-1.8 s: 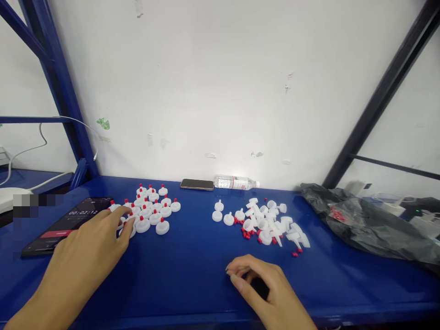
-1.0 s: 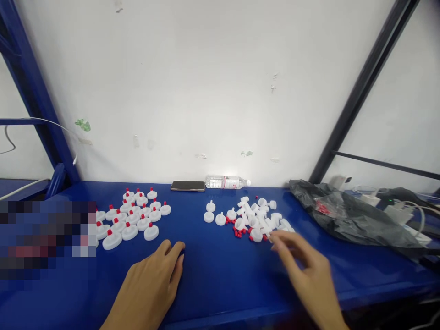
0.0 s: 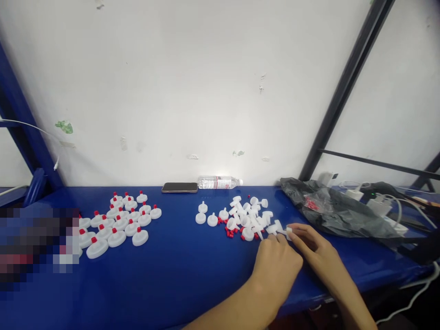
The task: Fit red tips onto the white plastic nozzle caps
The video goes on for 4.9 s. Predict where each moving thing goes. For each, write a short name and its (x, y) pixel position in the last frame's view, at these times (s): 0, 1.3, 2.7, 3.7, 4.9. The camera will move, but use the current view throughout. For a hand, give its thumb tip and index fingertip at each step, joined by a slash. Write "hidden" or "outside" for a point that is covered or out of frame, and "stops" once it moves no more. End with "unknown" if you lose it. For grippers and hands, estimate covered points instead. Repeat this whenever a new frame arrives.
white nozzle cap: (287, 234) (212, 262) (213, 281) (161, 272) (124, 245)
small red tip: hidden (185, 267) (201, 285) hidden hidden
left hand: (287, 258)/(285, 248) (188, 265)/(193, 261) (196, 282)/(200, 304) (164, 257)/(164, 265) (119, 241)/(126, 239)
right hand: (289, 233)/(288, 229) (218, 265)/(213, 253) (212, 291)/(207, 262) (214, 277)/(207, 270) (213, 279)/(206, 282)

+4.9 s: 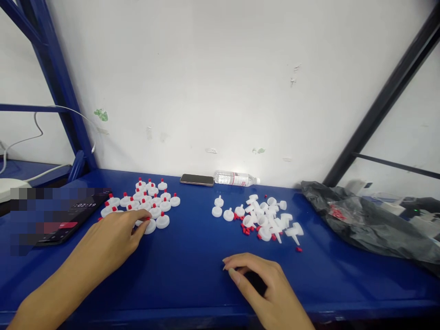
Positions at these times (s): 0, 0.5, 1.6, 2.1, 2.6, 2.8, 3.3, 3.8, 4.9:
white nozzle cap: (291, 233) (291, 233) (291, 233) (293, 231) (301, 238) (302, 236) (232, 259) (229, 266) (233, 266)
small red tip: (299, 249) (299, 249) (299, 249) (272, 251) (243, 252) (230, 253) (213, 253) (216, 260) (225, 259)
left hand: (144, 221)/(149, 220) (144, 219)/(147, 218) (284, 278)/(294, 256) (300, 274)/(301, 253) (263, 267)/(271, 273) (227, 252)/(232, 259) (216, 248)/(215, 252) (221, 260)/(224, 262) (217, 262)/(229, 274)
right hand: (231, 270)/(223, 272) (231, 271)/(223, 273) (306, 231)/(299, 221) (301, 233)/(291, 229) (299, 236)/(300, 242) (300, 235)/(306, 247) (225, 266)/(225, 245) (221, 280)/(223, 253) (222, 284)/(222, 248)

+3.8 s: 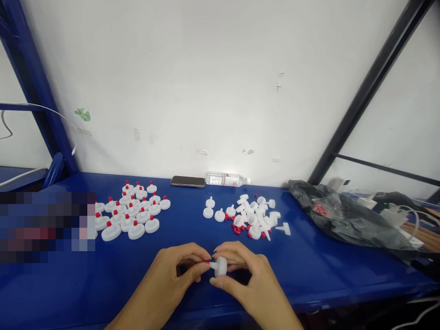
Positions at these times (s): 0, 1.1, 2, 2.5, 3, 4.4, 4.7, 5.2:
white nozzle cap: (220, 267) (224, 267) (185, 229) (169, 214) stops
small red tip: (207, 262) (216, 260) (183, 222) (170, 207) stops
white nozzle cap: (208, 213) (208, 213) (208, 213) (208, 212) (279, 230) (210, 267) (215, 271) (217, 273)
small red tip: hidden hidden hidden hidden hidden (195, 247) (204, 260) (206, 261)
left hand: (212, 262)/(215, 263) (208, 264)/(220, 275) (181, 201)/(177, 201) (208, 204)/(208, 210) (245, 217)/(247, 218) (197, 244)/(194, 249) (207, 256)/(204, 261) (211, 260)/(207, 265)
right hand: (212, 282)/(214, 255) (213, 285)/(213, 249) (223, 264)/(220, 240) (228, 258)/(222, 249) (276, 233)/(276, 224) (210, 282)/(206, 260) (213, 284)/(211, 267) (213, 288)/(212, 269)

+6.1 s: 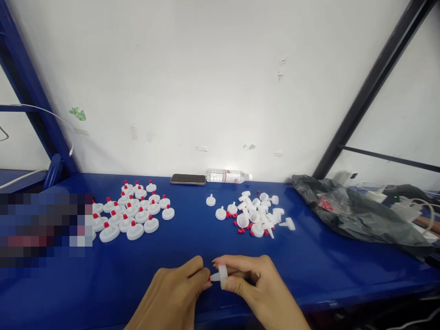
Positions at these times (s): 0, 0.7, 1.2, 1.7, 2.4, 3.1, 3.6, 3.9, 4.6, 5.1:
white nozzle cap: (221, 276) (155, 255) (116, 243) stops
small red tip: (209, 278) (149, 251) (110, 234) stops
white nozzle cap: (268, 226) (268, 226) (268, 226) (268, 226) (269, 228) (270, 235) (284, 229) (253, 241) (223, 268) (223, 278)
small red tip: hidden hidden hidden hidden hidden (238, 243) (202, 247) (196, 246) (208, 264) (211, 275)
right hand: (215, 280)/(210, 261) (224, 263)/(216, 250) (223, 265)/(215, 255) (239, 251)/(232, 249) (271, 233)/(270, 225) (273, 231)/(275, 234) (284, 227)/(291, 238) (251, 243)/(261, 244) (212, 287)/(215, 261) (212, 295)/(217, 277)

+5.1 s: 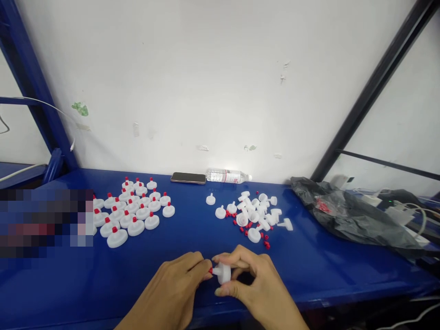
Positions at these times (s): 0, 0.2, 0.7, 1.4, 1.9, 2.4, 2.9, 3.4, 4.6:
white nozzle cap: (223, 273) (223, 273) (222, 267) (171, 229) (162, 210) stops
small red tip: (210, 270) (210, 270) (207, 262) (170, 222) (162, 203) stops
white nozzle cap: (254, 236) (254, 236) (254, 236) (254, 236) (254, 236) (254, 236) (254, 236) (269, 241) (276, 249)
left hand: (195, 270)/(208, 284) (201, 269)/(210, 287) (213, 261)/(213, 279) (166, 227)/(171, 217) (182, 249)/(187, 227) (180, 248)/(188, 230) (181, 247)/(187, 229) (191, 245)/(201, 236) (252, 243)/(260, 244)
right hand: (212, 289)/(217, 273) (211, 288)/(219, 274) (213, 284)/(215, 261) (225, 258)/(219, 249) (224, 259)/(217, 253) (230, 255)/(222, 256) (261, 234)/(259, 227) (273, 238)/(274, 241) (272, 252)/(271, 234)

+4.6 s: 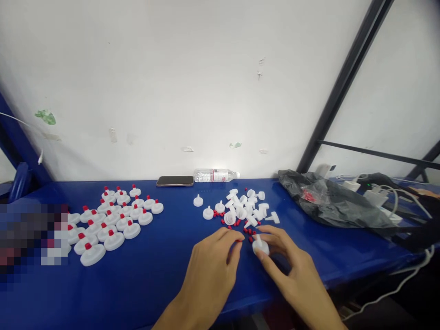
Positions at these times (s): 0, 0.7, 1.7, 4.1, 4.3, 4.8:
white nozzle cap: (260, 247) (211, 277) (213, 280) (42, 262) stops
small red tip: (243, 240) (202, 273) (200, 280) (63, 251) stops
left hand: (238, 243)/(246, 243) (207, 269)/(212, 272) (200, 276)/(196, 306) (130, 241)/(133, 241) (188, 226)/(197, 220) (203, 207)/(208, 212)
right hand: (258, 250)/(257, 231) (210, 292)/(203, 260) (208, 301)/(215, 278) (218, 272)/(210, 277) (220, 273)/(210, 276) (222, 266)/(215, 266)

